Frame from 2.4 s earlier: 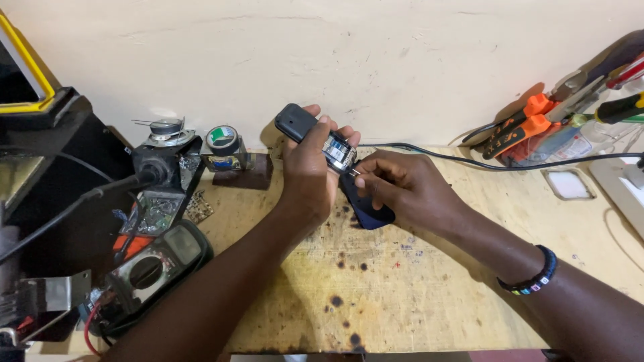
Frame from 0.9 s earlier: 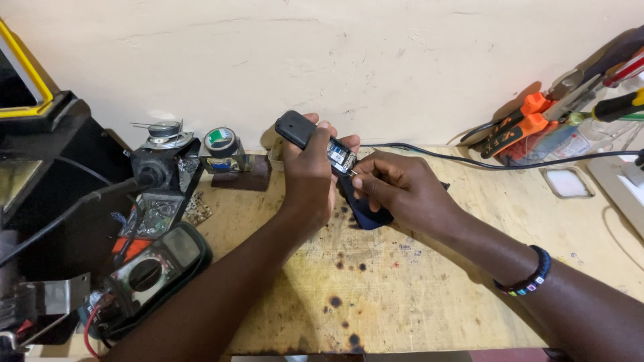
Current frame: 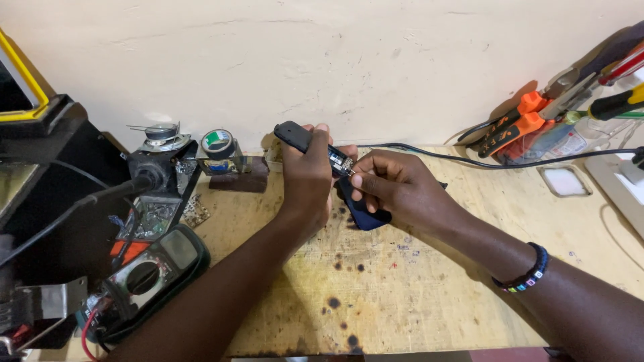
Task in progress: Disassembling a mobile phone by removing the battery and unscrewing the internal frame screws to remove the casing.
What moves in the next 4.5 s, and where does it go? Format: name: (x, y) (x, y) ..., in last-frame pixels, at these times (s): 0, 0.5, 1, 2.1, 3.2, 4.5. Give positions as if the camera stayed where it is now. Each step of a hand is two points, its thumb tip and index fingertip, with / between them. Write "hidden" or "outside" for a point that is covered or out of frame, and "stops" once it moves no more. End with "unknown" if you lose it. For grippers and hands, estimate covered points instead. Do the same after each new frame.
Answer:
black mobile phone body: (315, 150) (320, 146) (314, 137) (345, 147) (346, 149) (352, 157)
metal tweezers: (357, 174) (368, 166) (430, 163) (414, 229) stops
left hand: (323, 128)/(316, 126) (336, 131)/(323, 125) (328, 109)/(329, 101) (337, 117)/(351, 118) (341, 137)/(344, 103) (339, 137)/(349, 97)
right hand: (353, 178)/(345, 179) (373, 171)/(361, 170) (413, 132)/(411, 136) (359, 185)/(351, 166) (366, 186)/(362, 164) (355, 185)/(351, 146)

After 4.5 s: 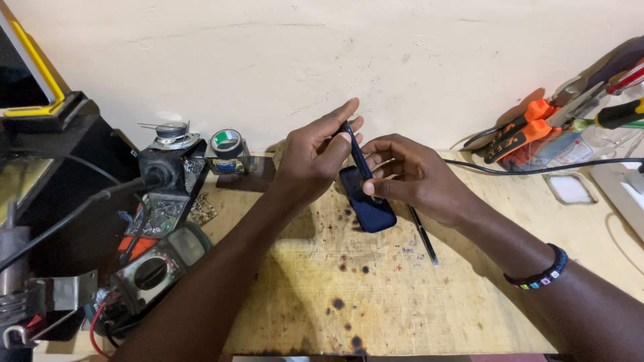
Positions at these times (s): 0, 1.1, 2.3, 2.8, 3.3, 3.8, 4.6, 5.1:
black mobile phone body: (359, 159) (360, 162) (360, 154) (358, 152) (356, 154) (357, 156) (355, 158) (345, 140)
left hand: (347, 139)/(358, 100) (347, 142)/(360, 107) (357, 155)/(363, 99) (355, 164)/(363, 95) (338, 130)/(357, 95) (345, 131)/(359, 96) (350, 134)/(358, 100) (334, 123)/(338, 89)
right hand: (361, 187)/(358, 149) (361, 192)/(358, 153) (366, 183)/(359, 146) (369, 191)/(362, 146) (361, 196)/(356, 144) (362, 195)/(357, 144) (361, 194)/(356, 146) (378, 180)/(364, 149)

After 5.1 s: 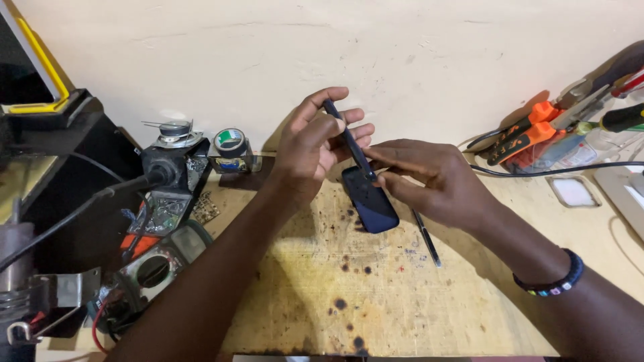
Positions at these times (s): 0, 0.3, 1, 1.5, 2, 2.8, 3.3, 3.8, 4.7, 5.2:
black mobile phone body: (349, 140) (348, 138) (352, 134) (353, 138) (350, 142) (345, 150) (345, 135) (361, 152) (369, 154) (372, 149)
dark blue phone front casing: hidden hidden hidden hidden hidden hidden hidden hidden (382, 140) (395, 138)
left hand: (339, 122)/(343, 89) (338, 123)/(339, 89) (349, 132)/(339, 88) (367, 165)/(332, 86) (352, 150)/(339, 91) (332, 130)/(339, 104) (355, 151)/(345, 93) (371, 169)/(362, 102) (386, 165)/(376, 101) (392, 159)/(384, 100)
right hand: (382, 180)/(368, 149) (380, 176)/(370, 154) (383, 171)/(367, 145) (381, 175)/(366, 154) (375, 183)/(364, 160) (372, 187)/(359, 166) (364, 137)/(346, 120) (377, 156)/(364, 127) (398, 153)/(376, 123) (408, 143)/(387, 118)

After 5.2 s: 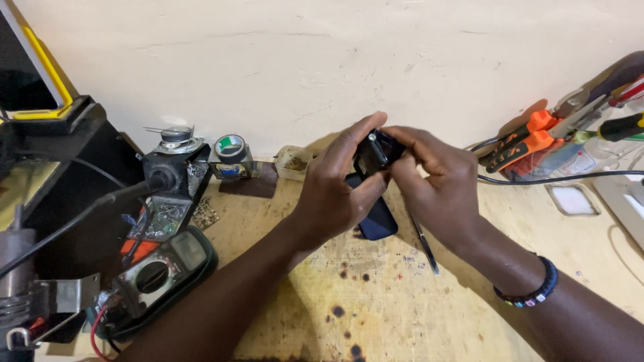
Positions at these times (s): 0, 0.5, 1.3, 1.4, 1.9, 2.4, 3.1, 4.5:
black mobile phone body: (369, 158) (353, 161) (345, 175) (343, 175) (349, 194) (349, 199) (347, 198) (341, 188)
dark blue phone front casing: (391, 148) (370, 152) (434, 170) (422, 180) (409, 188) (403, 182) (403, 182) (396, 175)
rubber phone keypad: hidden hidden (414, 210) (414, 210) (414, 210) (415, 212) (414, 205) (413, 181)
left hand: (389, 168)/(381, 111) (353, 130)/(353, 119) (334, 139)/(347, 139) (337, 137)/(352, 141) (356, 147)/(371, 162) (361, 151)/(375, 166) (361, 151)/(375, 168) (351, 142)/(366, 156)
right hand: (405, 152)/(384, 128) (381, 146)/(370, 120) (442, 158)/(423, 131) (427, 164)/(413, 136) (446, 214)/(441, 197) (429, 200)/(436, 199) (417, 227)/(399, 194) (412, 192)/(405, 178)

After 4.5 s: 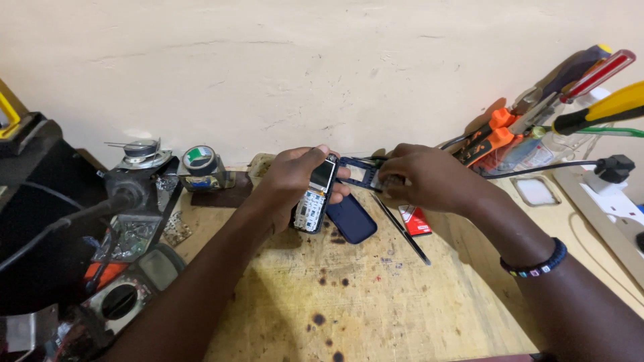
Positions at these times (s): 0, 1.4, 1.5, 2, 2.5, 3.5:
black mobile phone body: (316, 193) (315, 193) (314, 189) (307, 183) (328, 173) (329, 172)
rubber phone keypad: (387, 182) (381, 194) (381, 193) (378, 192) hidden hidden
left hand: (322, 148)/(340, 160) (322, 145)/(340, 159) (321, 142)/(339, 155) (310, 135)/(328, 148) (306, 127)/(334, 119) (301, 122)/(341, 115)
right hand: (387, 192)/(380, 180) (386, 208)/(366, 182) (385, 207)/(368, 182) (389, 220)/(398, 221) (348, 191)/(336, 187) (352, 190)/(341, 187)

